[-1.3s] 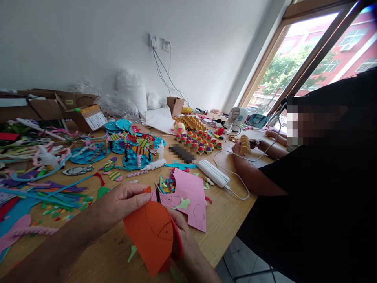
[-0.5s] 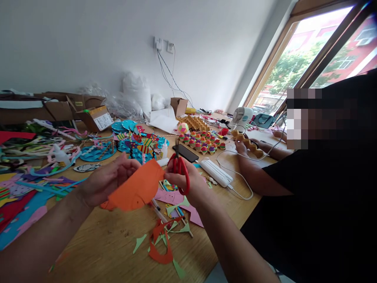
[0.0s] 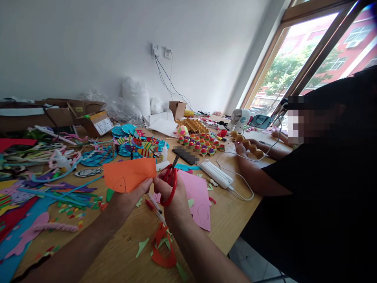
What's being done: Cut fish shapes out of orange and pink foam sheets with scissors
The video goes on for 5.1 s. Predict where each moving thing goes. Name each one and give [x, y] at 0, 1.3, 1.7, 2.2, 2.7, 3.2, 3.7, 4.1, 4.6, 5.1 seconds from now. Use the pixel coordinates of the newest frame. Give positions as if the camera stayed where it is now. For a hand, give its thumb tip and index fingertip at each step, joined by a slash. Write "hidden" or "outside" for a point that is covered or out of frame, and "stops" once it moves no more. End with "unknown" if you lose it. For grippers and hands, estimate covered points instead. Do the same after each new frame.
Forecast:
red-handled scissors: [170, 180] [158, 214] [158, 214] [158, 212] [161, 215] [163, 218] [165, 219] [164, 221] stops
left hand: [151, 178]/[148, 185] [148, 176]/[148, 184] [149, 177]/[150, 184] [150, 178]/[150, 182] [152, 179]/[152, 188] [152, 181]/[153, 193] [152, 183]/[153, 196] [148, 181]/[150, 193] [151, 182]/[152, 193] [149, 183]/[149, 197]
right hand: [155, 179]/[160, 178] [146, 198]/[147, 220] [148, 197]/[148, 221] [149, 198]/[149, 221] [151, 201]/[151, 222] [152, 205]/[155, 228] [151, 210]/[159, 231] [153, 216]/[160, 232] stops

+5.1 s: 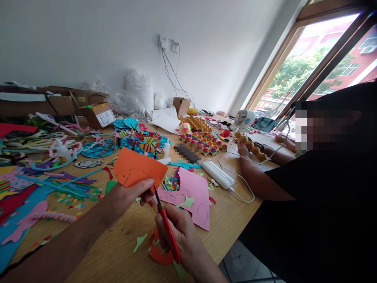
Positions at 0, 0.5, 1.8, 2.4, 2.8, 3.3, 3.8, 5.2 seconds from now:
orange foam sheet with fish drawing: [139, 168] [140, 168] [128, 206] [141, 206] [140, 211] [142, 216] [142, 218] [134, 227]
red-handled scissors: [166, 220] [165, 220] [170, 225] [175, 218] [173, 218] [175, 220] [175, 222] [172, 229]
left hand: [151, 179]/[151, 194] [153, 179]/[149, 195] [137, 196]/[135, 199] [157, 184]/[155, 189] [160, 184]/[156, 189] [161, 185]/[156, 190] [161, 187]/[155, 192] [160, 196]/[150, 203]
right hand: [153, 213]/[160, 232] [154, 214]/[161, 232] [161, 217]/[172, 230] [162, 212]/[169, 230] [162, 212]/[165, 229] [162, 211]/[164, 230] [163, 210]/[163, 230] [157, 219]/[167, 237]

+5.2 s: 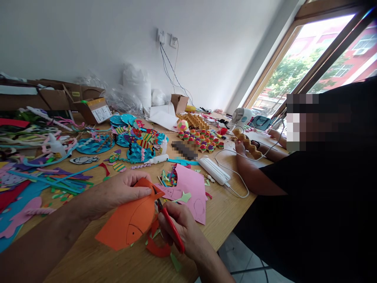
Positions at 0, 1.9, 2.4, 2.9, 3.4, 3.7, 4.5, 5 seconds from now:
orange foam sheet with fish drawing: [131, 220] hidden hidden [119, 226] [155, 153] [142, 151] [136, 154] [149, 162]
red-handled scissors: [169, 222] [168, 228] [189, 211] [160, 193] [192, 165] [179, 168] [161, 214] [176, 181]
right hand: [154, 213]/[164, 230] [153, 226]/[169, 235] [176, 220]/[180, 219] [150, 206]/[154, 197] [174, 162]/[180, 163] [163, 163]/[169, 165] [145, 207]/[152, 231] [155, 184]/[166, 179]

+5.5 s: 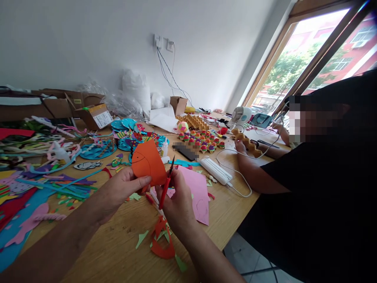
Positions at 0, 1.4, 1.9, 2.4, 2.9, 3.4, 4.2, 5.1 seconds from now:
orange foam sheet with fish drawing: [148, 164] [148, 167] [148, 169] [148, 170] [149, 172] [150, 175] [152, 178] [154, 172]
red-handled scissors: [167, 184] [170, 219] [170, 220] stops
left hand: [155, 177]/[149, 186] [154, 184]/[155, 189] [154, 186]/[153, 192] [154, 186]/[153, 193] [152, 188]/[152, 196] [152, 188]/[152, 198] [152, 188]/[145, 199] [158, 182]/[155, 188]
right hand: [158, 185]/[162, 182] [153, 211]/[162, 227] [153, 213]/[165, 230] [154, 216]/[165, 230] [154, 219]/[169, 232] [156, 221]/[168, 233] [158, 221]/[168, 233] [156, 211]/[162, 231]

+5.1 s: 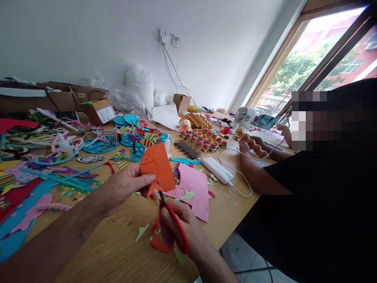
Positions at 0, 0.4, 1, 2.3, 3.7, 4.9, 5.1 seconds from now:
orange foam sheet with fish drawing: [157, 167] [159, 166] [159, 166] [159, 164] [161, 167] [163, 172] [162, 174]
left hand: [160, 177]/[157, 183] [163, 176]/[158, 186] [163, 176]/[156, 188] [164, 176]/[159, 187] [165, 179]/[161, 191] [166, 183]/[161, 193] [165, 179]/[159, 189]
right hand: [158, 205]/[163, 225] [160, 200]/[155, 223] [159, 200]/[156, 222] [162, 198]/[158, 218] [165, 201]/[160, 224] [161, 198]/[158, 216] [161, 199]/[161, 218]

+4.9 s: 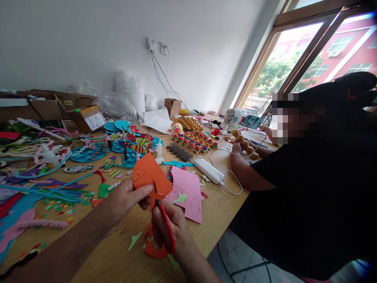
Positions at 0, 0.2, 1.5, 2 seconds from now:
orange foam sheet with fish drawing: [151, 176] [151, 179] [153, 183] [153, 185]
right hand: [151, 203]/[149, 221] [150, 204]/[152, 223] [151, 208]/[153, 229] [154, 209]/[153, 231]

